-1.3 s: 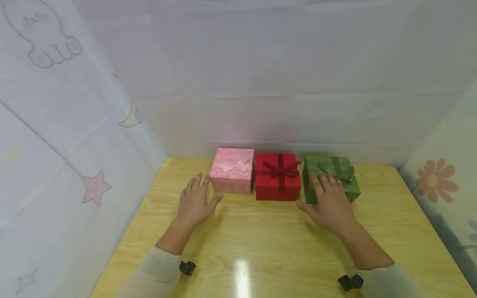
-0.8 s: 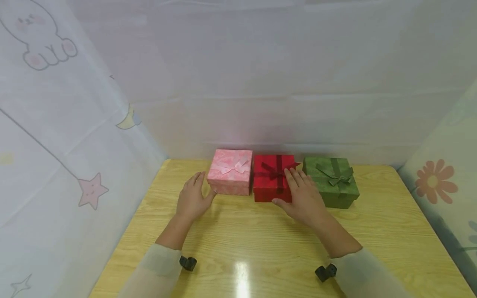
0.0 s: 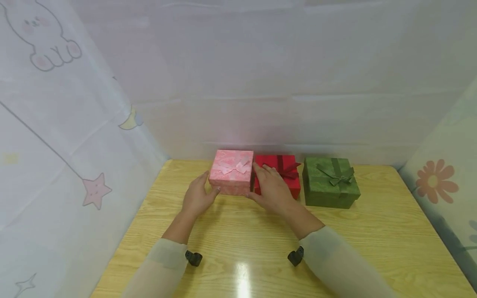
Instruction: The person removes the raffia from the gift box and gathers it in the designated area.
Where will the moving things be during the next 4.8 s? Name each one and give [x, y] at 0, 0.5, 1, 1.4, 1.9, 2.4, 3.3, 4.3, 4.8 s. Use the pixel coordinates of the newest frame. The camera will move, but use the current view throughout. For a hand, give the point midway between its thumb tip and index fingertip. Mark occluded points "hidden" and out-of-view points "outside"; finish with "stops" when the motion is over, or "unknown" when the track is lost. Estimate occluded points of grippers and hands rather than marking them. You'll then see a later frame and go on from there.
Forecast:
pink gift box lid: [232, 166] [231, 166] [232, 166] [231, 167] [230, 166] [229, 161] [227, 160] [220, 166] [221, 174]
left hand: [208, 179] [207, 178] [207, 177] [206, 177] [205, 176] [203, 173] [198, 172] [190, 172] [191, 172]

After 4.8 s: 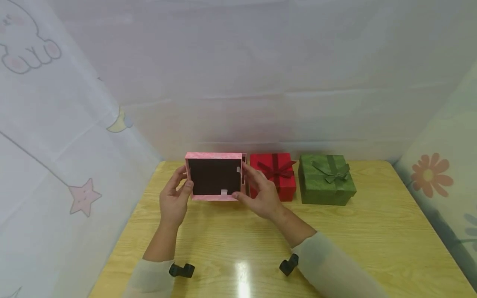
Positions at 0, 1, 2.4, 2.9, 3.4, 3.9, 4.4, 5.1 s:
pink gift box lid: [215, 176] [210, 184] [191, 199] [184, 202] [177, 203] [175, 207] [179, 210] [183, 209]
left hand: [184, 175] [180, 185] [162, 210] [156, 214] [150, 216] [148, 218] [152, 217] [156, 214]
right hand: [232, 179] [226, 192] [208, 205] [200, 208] [193, 209] [192, 212] [193, 215] [196, 214]

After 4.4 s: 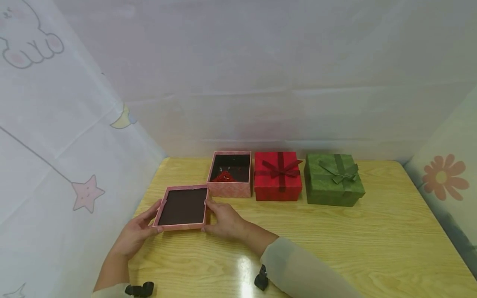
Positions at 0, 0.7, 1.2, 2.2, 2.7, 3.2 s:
pink gift box lid: [183, 208] [186, 207] [188, 201] [192, 187] stops
left hand: [156, 214] [161, 212] [163, 207] [167, 196] [166, 193] [178, 191]
right hand: [197, 213] [199, 213] [200, 208] [203, 202] [206, 202] [207, 202]

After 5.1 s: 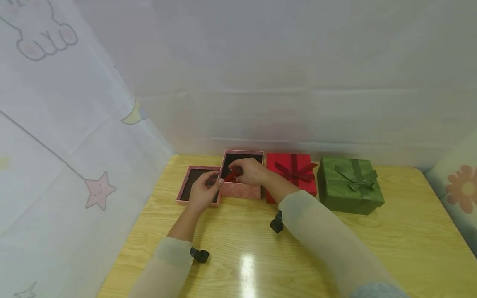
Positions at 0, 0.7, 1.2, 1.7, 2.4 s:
right hand: [227, 174] [224, 175] [221, 180] [220, 182] [226, 173]

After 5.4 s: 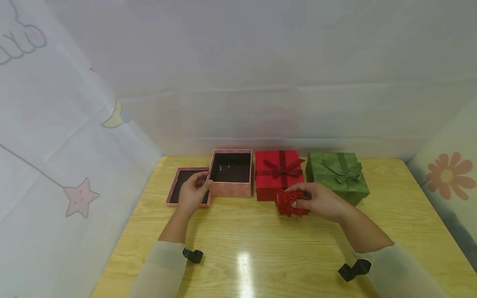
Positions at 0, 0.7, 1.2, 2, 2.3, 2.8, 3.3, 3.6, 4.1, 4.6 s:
red raffia bunch: [291, 203] [314, 210] [331, 214] [365, 218] [374, 215] [382, 205] [386, 198] stops
left hand: [204, 177] [204, 177] [204, 177] [204, 177] [204, 177] [204, 177] [205, 177] [205, 177] [205, 177] [214, 176]
right hand: [283, 199] [306, 205] [325, 208] [359, 211] [368, 208] [377, 198] [381, 191] [380, 191] [382, 187] [375, 180]

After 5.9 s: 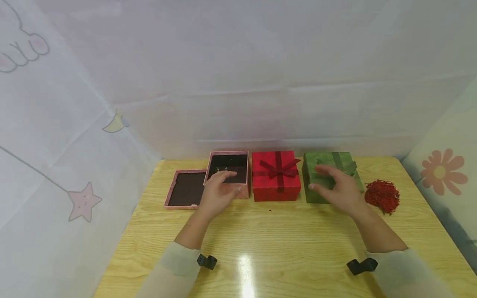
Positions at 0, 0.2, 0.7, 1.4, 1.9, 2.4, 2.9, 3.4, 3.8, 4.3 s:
left hand: [233, 182] [237, 183] [246, 187] [248, 186] [249, 186] [248, 185] [247, 182] [241, 181] stops
right hand: [307, 176] [300, 179] [291, 182] [289, 182] [291, 181] [292, 180] [293, 178] [293, 180] [294, 180] [297, 175]

